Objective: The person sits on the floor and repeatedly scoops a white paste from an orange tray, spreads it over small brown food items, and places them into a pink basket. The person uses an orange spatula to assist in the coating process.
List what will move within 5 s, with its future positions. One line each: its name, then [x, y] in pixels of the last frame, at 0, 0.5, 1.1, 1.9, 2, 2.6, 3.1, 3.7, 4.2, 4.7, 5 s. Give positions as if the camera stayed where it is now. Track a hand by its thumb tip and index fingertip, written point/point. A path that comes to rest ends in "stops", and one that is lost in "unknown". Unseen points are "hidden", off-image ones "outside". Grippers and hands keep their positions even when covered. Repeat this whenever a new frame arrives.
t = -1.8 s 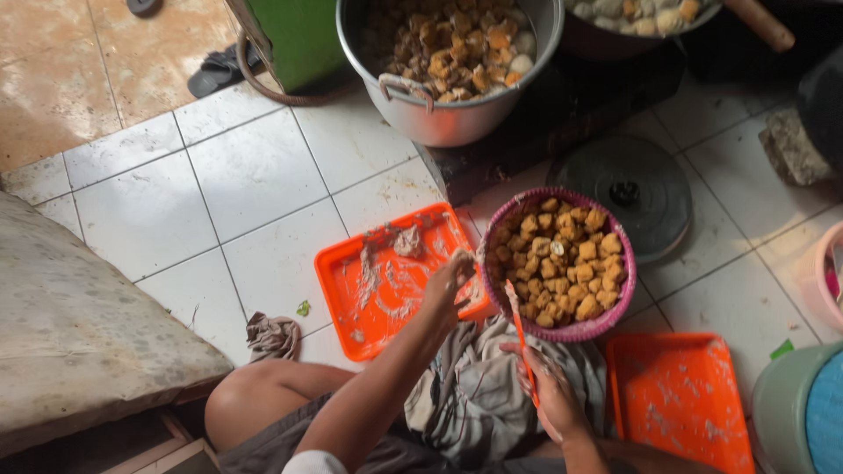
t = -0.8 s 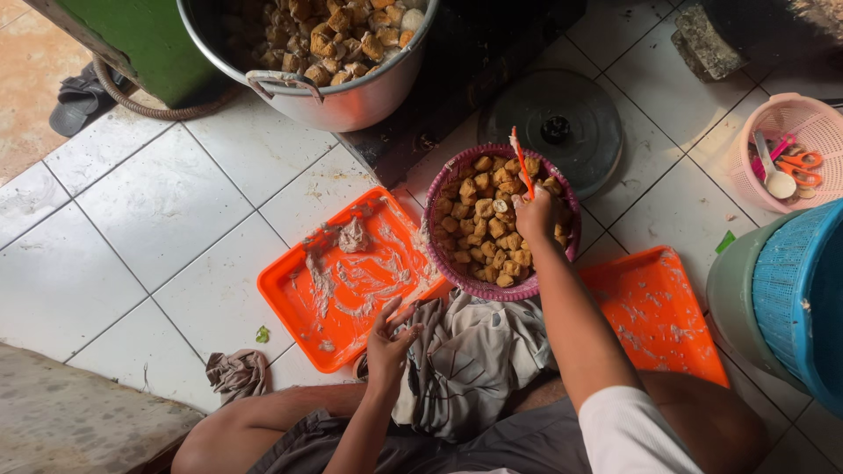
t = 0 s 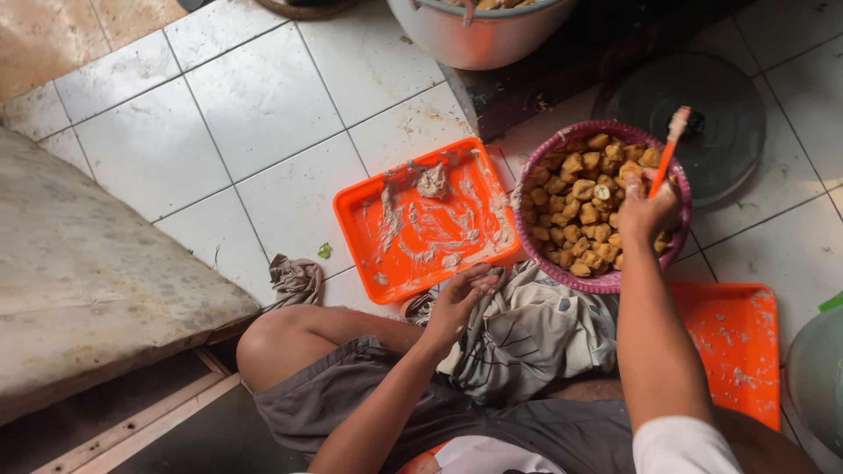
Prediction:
orange spatula: [665, 161] [488, 256] [408, 246] [413, 217] [425, 219] [505, 230] [520, 251] [520, 268] [528, 280] [517, 288] [531, 291]
fried tofu piece: [632, 174] [448, 263] [357, 265] [332, 266] [363, 248] [472, 267] [469, 255] [487, 265] [472, 266] [461, 278] [470, 257]
left hand: [487, 286]/[490, 268] [440, 253]/[450, 257] [361, 263]/[357, 264] [342, 257]/[345, 259] [360, 244]/[367, 244] [456, 259]/[470, 259] [465, 251]/[468, 249] [491, 295]/[486, 240] [487, 286]/[478, 260] [467, 277]/[476, 257] [478, 280]/[472, 252]
right hand: [630, 173]/[642, 172] [467, 269]/[472, 260] [416, 253]/[410, 259] [427, 230]/[421, 227] [437, 231]/[435, 240] [492, 261]/[483, 248] [523, 278]/[507, 284] [535, 293]/[535, 285] [540, 304]/[552, 289] [541, 316]/[547, 301] [552, 309]/[534, 302]

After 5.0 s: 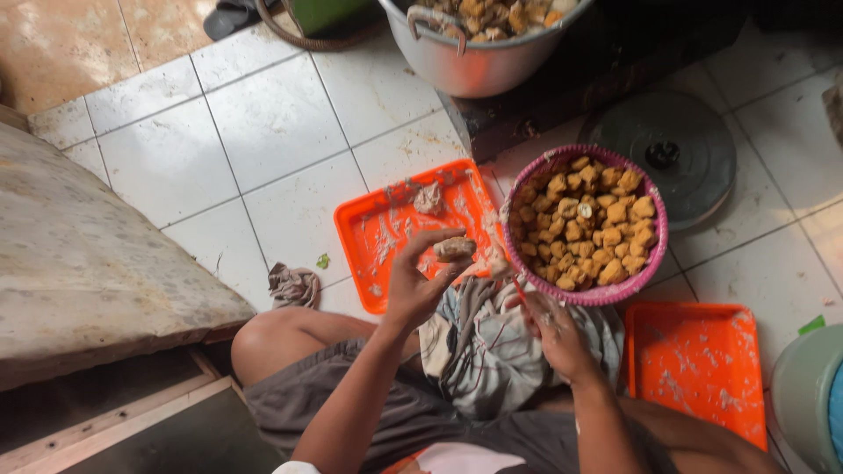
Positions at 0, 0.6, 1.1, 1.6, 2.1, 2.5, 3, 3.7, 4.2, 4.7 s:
orange spatula: [514, 284] [558, 272] [614, 222] [557, 226] [584, 246] [578, 269] [572, 251] [547, 270] [536, 283] [551, 266]
fried tofu piece: hidden hidden hidden hidden [529, 273] [516, 277] [518, 300] [523, 263] [484, 253] [475, 214]
left hand: [460, 269]/[456, 243] [515, 28]/[491, 10] [471, 285]/[471, 273] [481, 313]/[482, 300] [513, 267]/[528, 266] [509, 287]/[508, 281] [505, 292]/[515, 297] [500, 270]/[511, 252] [493, 272]/[492, 254] [479, 208]/[486, 208]
right hand: [533, 300]/[517, 295] [571, 288]/[545, 298] [583, 241]/[585, 236] [536, 250]/[553, 247] [541, 277]/[543, 267] [524, 289]/[527, 282] [534, 287]/[532, 279] [556, 295]/[546, 299] [555, 312]/[558, 303] [565, 294]/[541, 301]

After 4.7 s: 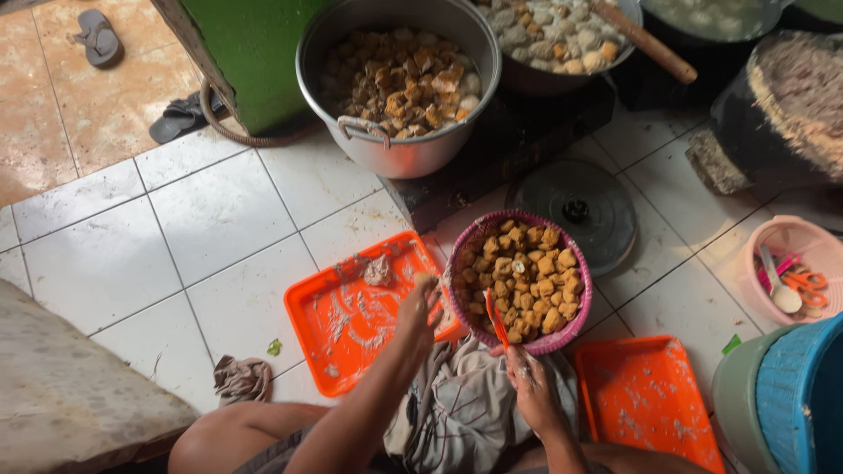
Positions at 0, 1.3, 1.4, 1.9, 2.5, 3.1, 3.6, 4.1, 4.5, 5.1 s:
orange spatula: [498, 323] [555, 227] [539, 234] [470, 319] [438, 321] [390, 278] [358, 301] [385, 306] [422, 313] [444, 335]
fried tofu piece: hidden hidden [528, 250] [437, 353] [350, 333] [318, 337] [317, 342] [344, 299] [378, 310] [398, 330]
left hand: [428, 275]/[435, 274] [414, 342]/[419, 334] [427, 334]/[431, 324] [419, 347]/[425, 347] [343, 331]/[350, 331] [311, 336]/[308, 341] [311, 341]/[312, 345] [332, 299]/[340, 297] [370, 311]/[371, 285] [399, 358]/[388, 311]
right hand: [513, 348]/[493, 357] [542, 241]/[551, 241] [528, 251]/[531, 253] [443, 345]/[447, 342] [432, 332]/[428, 329] [399, 297]/[402, 285] [367, 307]/[358, 315] [400, 316]/[392, 333] [440, 330]/[438, 323] [459, 355]/[464, 338]

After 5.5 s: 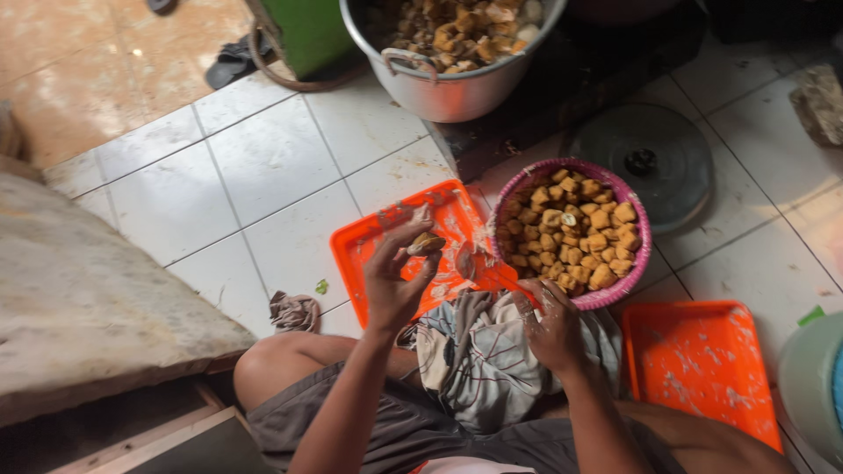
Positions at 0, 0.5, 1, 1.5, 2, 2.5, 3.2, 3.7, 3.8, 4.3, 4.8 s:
orange spatula: [497, 275] [503, 262] [606, 242] [566, 182] [594, 197] [545, 245] [447, 225] [436, 218] [440, 215] [459, 198] [467, 237]
fried tofu piece: [424, 245] [438, 218] hidden hidden hidden hidden hidden hidden hidden hidden hidden
fried tofu piece: hidden hidden hidden hidden [552, 227] [496, 262] [422, 292] [424, 301] [425, 302] [405, 246] [426, 230]
left hand: [438, 255]/[428, 227] [444, 218]/[445, 214] [499, 105]/[488, 81] [469, 301]/[469, 290] [511, 256]/[519, 240] [491, 268]/[491, 252] [422, 289]/[423, 290] [426, 295]/[429, 297] [425, 296]/[426, 299] [406, 242]/[412, 243] [427, 235]/[417, 215]
right hand: [517, 294]/[521, 283] [522, 284]/[504, 294] [605, 266]/[586, 269] [560, 208]/[563, 201] [566, 224]/[562, 230] [495, 285]/[505, 266] [454, 233]/[444, 236] [440, 227]/[435, 229] [443, 226]/[438, 230] [470, 208]/[456, 222] [481, 252]/[477, 264]

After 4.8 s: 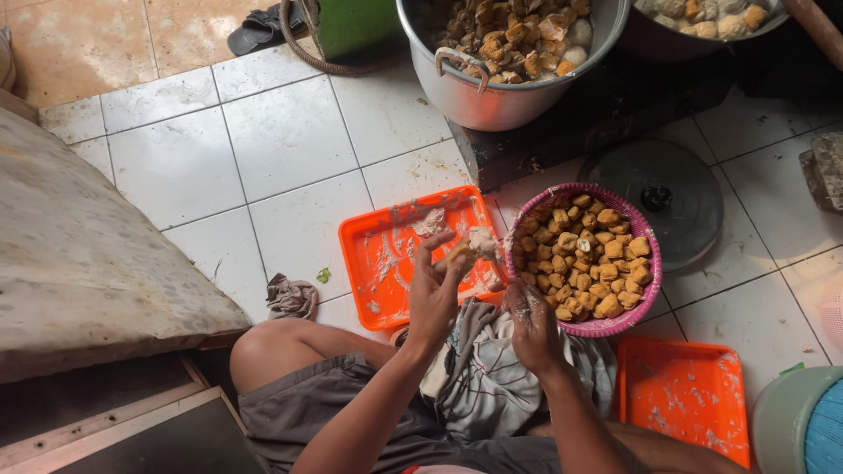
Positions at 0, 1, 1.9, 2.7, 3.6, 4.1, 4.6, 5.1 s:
orange spatula: [498, 267] [504, 305] [539, 306] [611, 241] [530, 312] [495, 279] [461, 259] [453, 255]
fried tofu piece: hidden hidden hidden hidden [490, 329] [429, 295] [428, 319] [431, 329]
left hand: [462, 259]/[452, 237] [454, 268]/[479, 225] [472, 250]/[467, 243] [460, 290]/[456, 274] [481, 318]/[487, 322] [424, 293]/[424, 295] [420, 318]/[419, 320] [423, 326]/[424, 328]
right hand: [511, 286]/[502, 296] [524, 331]/[534, 316] [546, 320]/[523, 325] [581, 260]/[584, 259] [496, 331]/[497, 323] [487, 290]/[490, 277] [467, 270]/[460, 271] [457, 269]/[452, 266]

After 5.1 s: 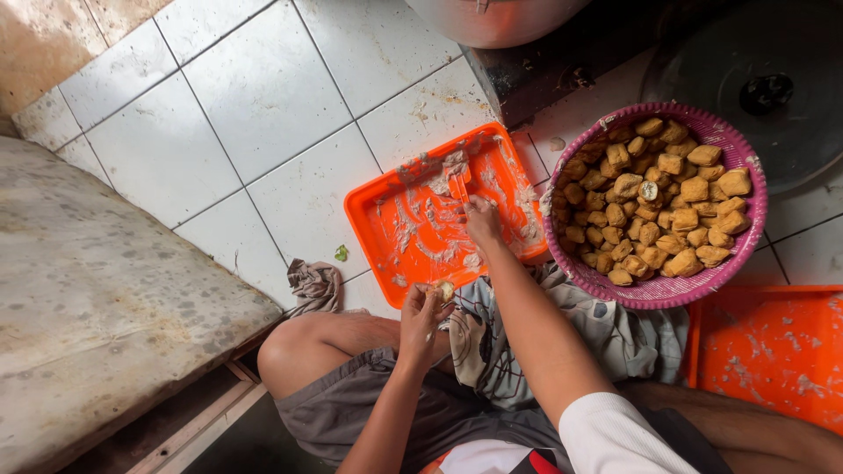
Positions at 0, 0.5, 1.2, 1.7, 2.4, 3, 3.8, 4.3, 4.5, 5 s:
orange spatula: [460, 187] [464, 181] [509, 266] [507, 292] [512, 284] [554, 283] [759, 246] [704, 183] [678, 218] [604, 279]
fried tofu piece: [443, 291] [412, 243] [441, 276] [422, 282] [430, 307] [450, 195] hidden hidden hidden hidden
fried tofu piece: hidden hidden hidden hidden hidden hidden hidden hidden [608, 229] [552, 293]
left hand: [432, 289]/[434, 291] [402, 246]/[407, 239] [436, 295]/[435, 240] [439, 300]/[428, 268] [434, 320]/[429, 293] [462, 188]/[466, 191] [456, 235]/[440, 188] [461, 266]/[453, 236] [544, 264]/[551, 231] [537, 289]/[528, 292]
right hand: [466, 204]/[461, 201] [477, 201]/[470, 197] [526, 298]/[528, 272] [535, 322]/[543, 296] [535, 323]/[531, 298] [577, 302]/[547, 317] [703, 254]/[698, 263] [656, 196]/[668, 196] [623, 250]/[619, 239] [545, 314]/[551, 292]

